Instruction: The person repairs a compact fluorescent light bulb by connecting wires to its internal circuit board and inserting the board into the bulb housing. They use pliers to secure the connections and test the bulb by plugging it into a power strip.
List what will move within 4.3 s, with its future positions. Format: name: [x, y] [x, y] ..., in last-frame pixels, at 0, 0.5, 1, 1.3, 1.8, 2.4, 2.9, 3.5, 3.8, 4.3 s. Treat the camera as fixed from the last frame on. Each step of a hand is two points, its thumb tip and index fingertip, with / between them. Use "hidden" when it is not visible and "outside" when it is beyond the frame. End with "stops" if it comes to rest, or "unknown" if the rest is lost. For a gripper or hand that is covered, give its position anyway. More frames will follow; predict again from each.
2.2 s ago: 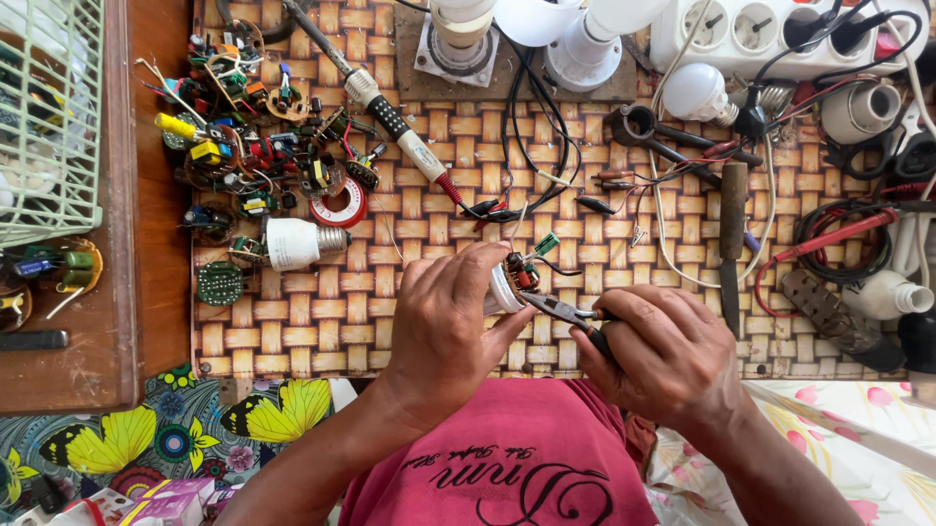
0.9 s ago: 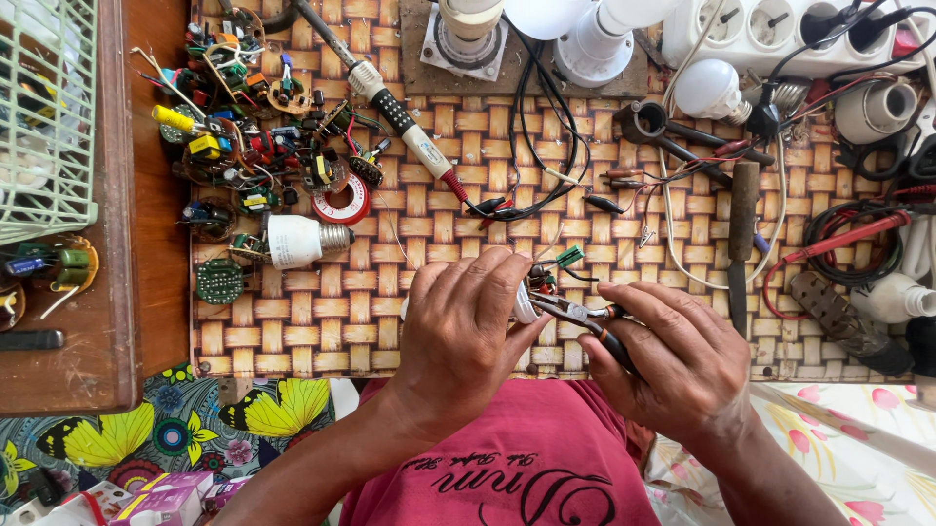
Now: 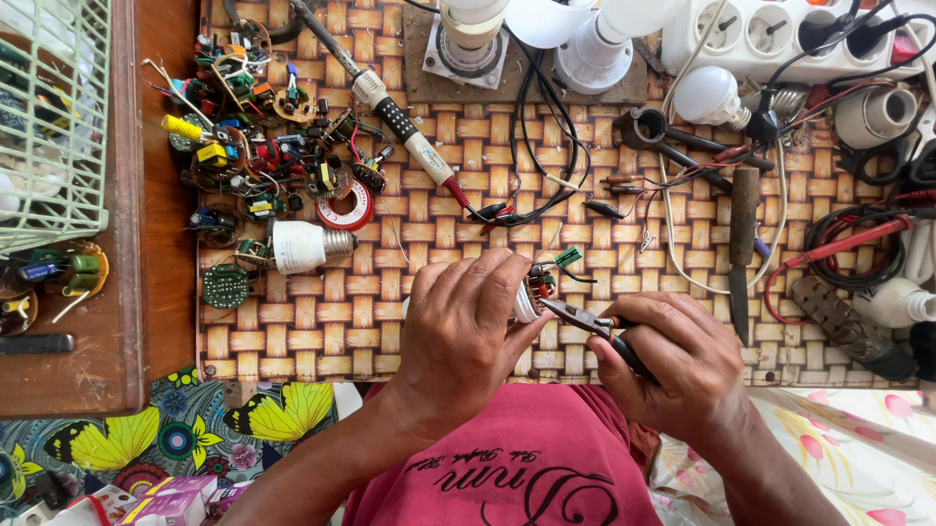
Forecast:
left hand: [551, 315]/[523, 259] [554, 305]/[518, 257] [547, 300]/[517, 255] [548, 299]/[515, 254] [542, 298]/[513, 250] [547, 289]/[518, 247] [546, 290]/[513, 250] [551, 293]/[513, 253] [549, 295]/[514, 253] [543, 303]/[514, 254]
right hand: [597, 337]/[628, 352] [588, 325]/[621, 342] [587, 325]/[621, 338] [577, 321]/[613, 336] [586, 324]/[622, 336] [587, 327]/[589, 326] [583, 328]/[598, 335] [588, 325]/[611, 337] [586, 327]/[608, 342] [578, 336]/[616, 356]

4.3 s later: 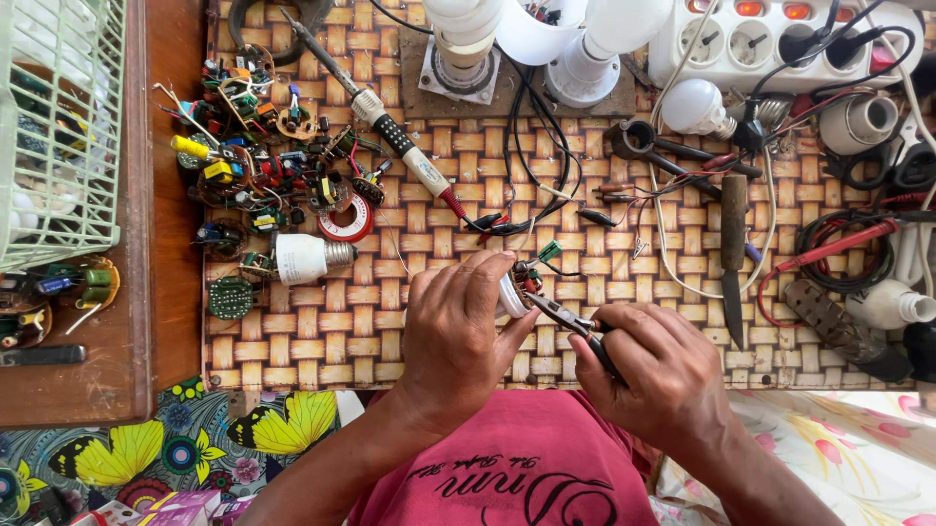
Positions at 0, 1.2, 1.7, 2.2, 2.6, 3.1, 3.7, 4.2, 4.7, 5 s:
right hand: [573, 339]/[611, 358] [586, 323]/[614, 336] [575, 324]/[610, 341] [579, 319]/[618, 336] [574, 320]/[610, 335] [582, 322]/[598, 323] [573, 324]/[610, 338] [577, 321]/[615, 336] [579, 321]/[605, 325] [583, 322]/[613, 335]

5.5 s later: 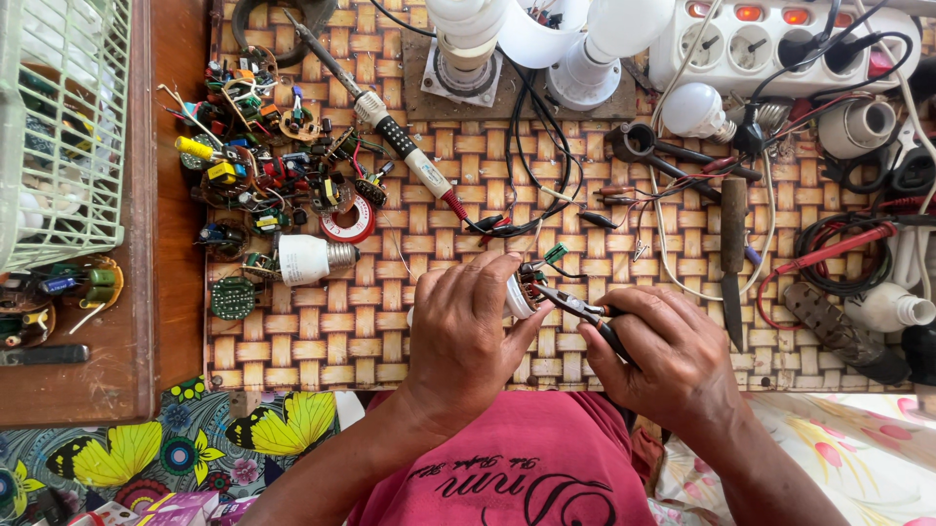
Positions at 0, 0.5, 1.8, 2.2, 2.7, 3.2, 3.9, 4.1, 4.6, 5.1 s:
white compact fluorescent bulb with exposed circuit board: [519, 295] [522, 297] [526, 308] [526, 307] [523, 306] [461, 284] [439, 215] [487, 184] [510, 110] [487, 111]
black-handled needle-nose pliers: [582, 310] [585, 309] [586, 310] [585, 311] [586, 312] [591, 271] [583, 244] [577, 244] [585, 254] [585, 254]
left hand: [551, 301]/[516, 261] [554, 306]/[518, 263] [545, 313]/[527, 270] [550, 311]/[524, 270] [552, 315]/[521, 273] [515, 315]/[462, 250] [501, 254]/[428, 165] [546, 222]/[483, 136] [570, 133]/[505, 62] [549, 129]/[478, 65]
right hand: [583, 326]/[619, 341] [587, 327]/[614, 339] [590, 328]/[625, 336] [587, 329]/[613, 336] [590, 332]/[608, 330] [589, 291]/[605, 288] [573, 279]/[596, 260] [582, 268]/[589, 247] [530, 228]/[527, 211] [598, 184]/[593, 154]

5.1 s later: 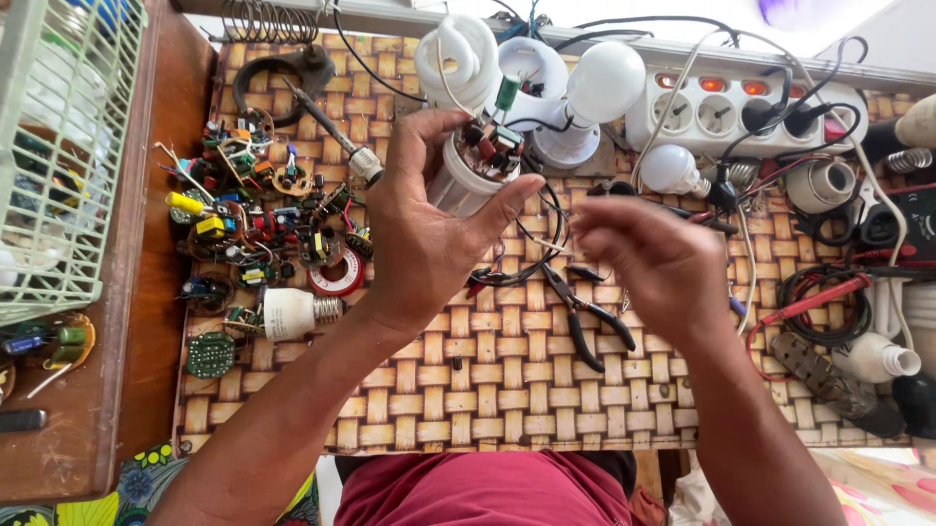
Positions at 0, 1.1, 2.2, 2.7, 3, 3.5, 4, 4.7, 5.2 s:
white compact fluorescent bulb with exposed circuit board: [475, 169] [480, 177] [501, 200] [523, 203] [521, 205] [521, 209] [524, 215] stops
black test lead with clip and probe tip: [547, 243] [562, 227] [612, 194] [617, 207] [616, 198] [610, 196] [613, 199] [624, 207] [621, 213]
left hand: [535, 187]/[466, 128] [538, 193]/[470, 139] [557, 228]/[501, 162] [568, 231]/[522, 165] [571, 230]/[522, 167] [568, 233]/[518, 170] [572, 233]/[528, 175] stops
right hand: [584, 237]/[578, 209] [597, 230]/[570, 229] [632, 209]/[590, 172] [657, 203]/[624, 152] [632, 209]/[620, 162] [613, 204]/[626, 181] [629, 201]/[622, 193] [634, 199]/[624, 197] [635, 202]/[621, 201]

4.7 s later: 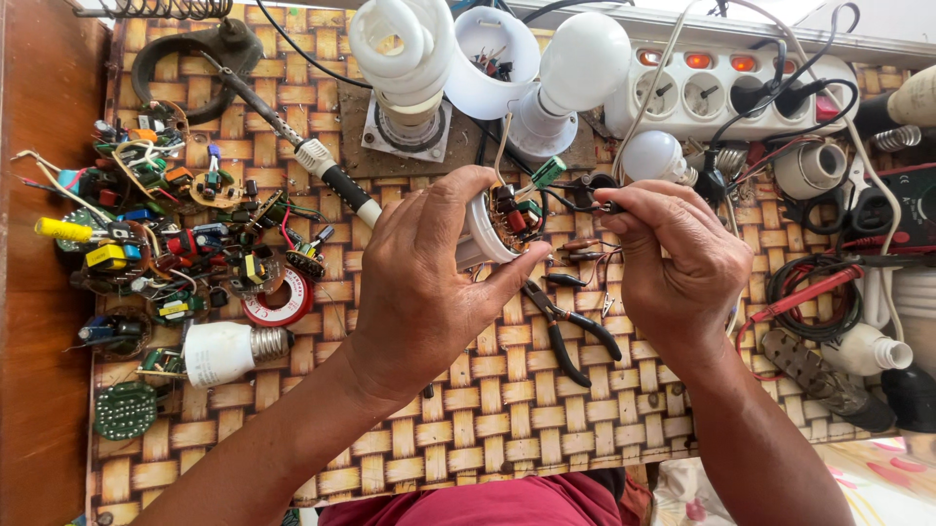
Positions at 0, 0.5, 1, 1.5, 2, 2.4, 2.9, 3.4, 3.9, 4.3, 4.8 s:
white compact fluorescent bulb with exposed circuit board: [493, 228] [494, 232] [495, 232] [494, 230] [495, 231] [489, 228] [578, 225] [596, 213] [588, 207] stops
black power plug: [711, 184] [711, 184] [711, 184] [711, 184] [711, 184] [711, 184] [711, 184] [731, 171] [760, 85] [710, 89] [696, 92]
black test lead with clip and probe tip: [603, 206] [599, 214] [599, 213] [600, 213] [598, 211] [589, 201] [647, 214] stops
left hand: [549, 249]/[491, 181] [549, 250]/[495, 187] [549, 248]/[496, 188] [547, 250]/[494, 188] [546, 250]/[493, 187] [549, 258]/[489, 180] [635, 284]/[585, 168] [629, 258]/[611, 162] [623, 245]/[593, 151] [618, 240]/[598, 141] [609, 247]/[598, 151]
right hand: [615, 201]/[604, 200] [616, 205]/[600, 205] [615, 205]/[602, 205] [615, 207]/[602, 207] [608, 205]/[599, 201] [606, 210]/[604, 191] outside/[917, 78] [701, 165]/[723, 146] [779, 76]/[782, 74] [704, 87]/[720, 84] [689, 91]/[703, 90]

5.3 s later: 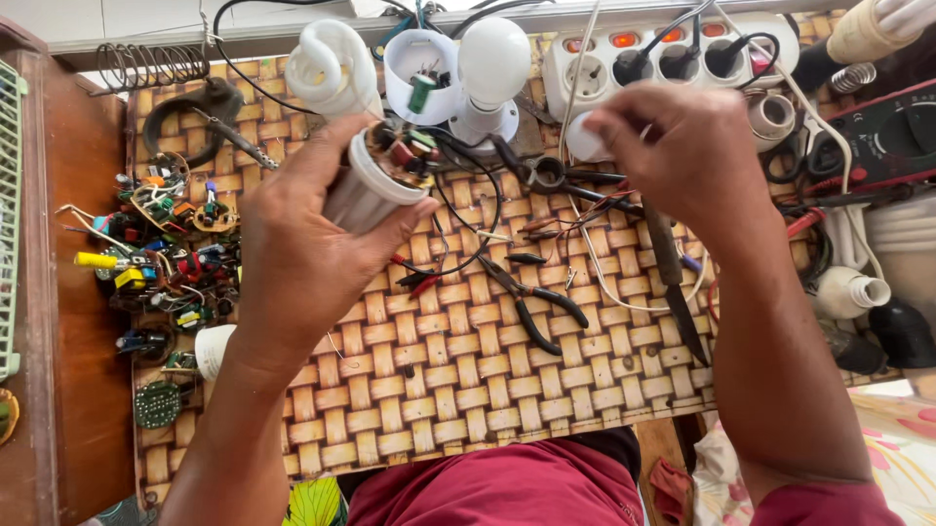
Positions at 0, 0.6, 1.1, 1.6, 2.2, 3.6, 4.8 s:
white compact fluorescent bulb with exposed circuit board: [377, 178] [351, 169] [327, 163] [325, 163] [310, 174] [417, 235] [420, 238]
black test lead with clip and probe tip: [491, 226] [491, 226] [481, 233] [489, 178] [487, 161] [485, 167] [480, 170]
left hand: [433, 205]/[379, 122] [400, 192]/[337, 116] [381, 183]/[307, 111] [378, 185]/[306, 114] [372, 209]/[297, 112] [417, 266]/[415, 204] [422, 263]/[423, 208]
right hand: [589, 121]/[597, 114] [503, 227]/[506, 218] [480, 238]/[490, 233] [517, 179]/[519, 176] [538, 128]/[533, 122] [496, 167]/[494, 158] [492, 168]/[488, 159]

